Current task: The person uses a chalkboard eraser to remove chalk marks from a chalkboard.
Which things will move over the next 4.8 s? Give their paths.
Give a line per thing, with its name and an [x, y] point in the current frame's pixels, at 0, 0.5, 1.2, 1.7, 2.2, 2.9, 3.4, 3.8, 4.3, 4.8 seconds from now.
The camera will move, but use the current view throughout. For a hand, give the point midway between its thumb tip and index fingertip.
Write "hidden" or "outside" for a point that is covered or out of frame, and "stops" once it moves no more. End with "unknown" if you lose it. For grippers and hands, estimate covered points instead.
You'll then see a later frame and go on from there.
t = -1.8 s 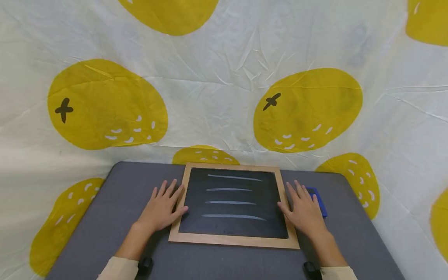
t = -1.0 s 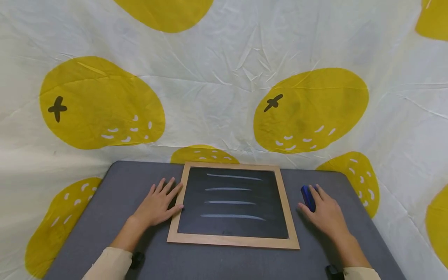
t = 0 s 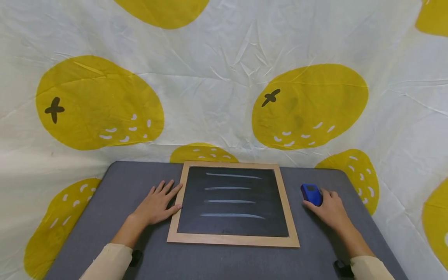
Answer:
blue chalkboard eraser: [313, 196] [313, 196] [313, 196] [309, 191] [303, 181] [286, 176] [276, 176] [271, 175] [264, 175] [256, 175]
right hand: [319, 197] [319, 199] [320, 199] [317, 194] [309, 184] [293, 178] [282, 175] [277, 174] [270, 175] [262, 175]

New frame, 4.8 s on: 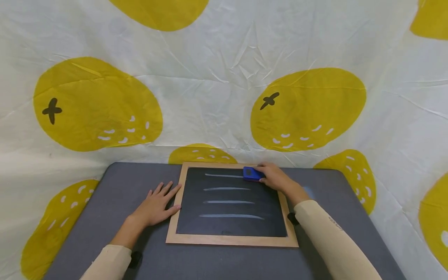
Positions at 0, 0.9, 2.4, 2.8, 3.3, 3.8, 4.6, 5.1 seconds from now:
blue chalkboard eraser: [255, 175] [233, 173] [197, 173] [198, 174] [206, 175] [223, 175] [252, 177] [260, 176]
right hand: [261, 174] [238, 173] [201, 173] [202, 173] [212, 174] [228, 175] [257, 176] [266, 175]

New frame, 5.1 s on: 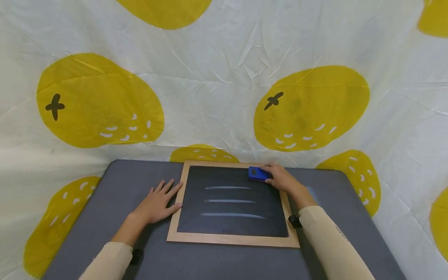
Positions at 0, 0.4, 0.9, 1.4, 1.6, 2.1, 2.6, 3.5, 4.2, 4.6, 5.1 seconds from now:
blue chalkboard eraser: [261, 174] [262, 175] [261, 179] [262, 186] [264, 191] [263, 190] [251, 189] [220, 186] [202, 184] stops
right hand: [267, 174] [268, 174] [267, 179] [268, 187] [268, 191] [267, 191] [255, 190] [224, 186] [205, 184] stops

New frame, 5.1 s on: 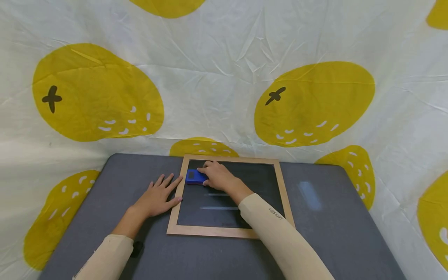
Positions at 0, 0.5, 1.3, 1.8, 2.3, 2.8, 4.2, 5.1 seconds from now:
blue chalkboard eraser: [199, 177] [213, 180] [243, 183] [259, 185] [263, 183] [255, 184] [198, 179] [214, 183]
right hand: [203, 177] [218, 180] [248, 184] [265, 186] [269, 185] [260, 185] [201, 180] [219, 183]

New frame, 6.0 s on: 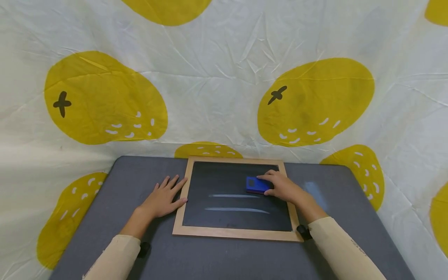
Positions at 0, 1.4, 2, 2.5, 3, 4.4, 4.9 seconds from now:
blue chalkboard eraser: [260, 185] [270, 202] [253, 199] [233, 198] [210, 195] [214, 198] [241, 198]
right hand: [265, 186] [274, 203] [258, 200] [238, 198] [214, 195] [218, 199] [245, 199]

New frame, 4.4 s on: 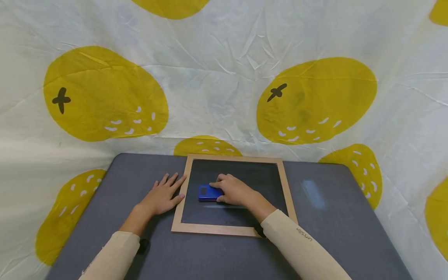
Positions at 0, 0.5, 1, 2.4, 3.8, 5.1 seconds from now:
blue chalkboard eraser: [212, 193] [239, 194] [265, 197] [235, 188] [199, 179] [222, 191]
right hand: [217, 194] [243, 195] [271, 198] [238, 189] [203, 178] [227, 191]

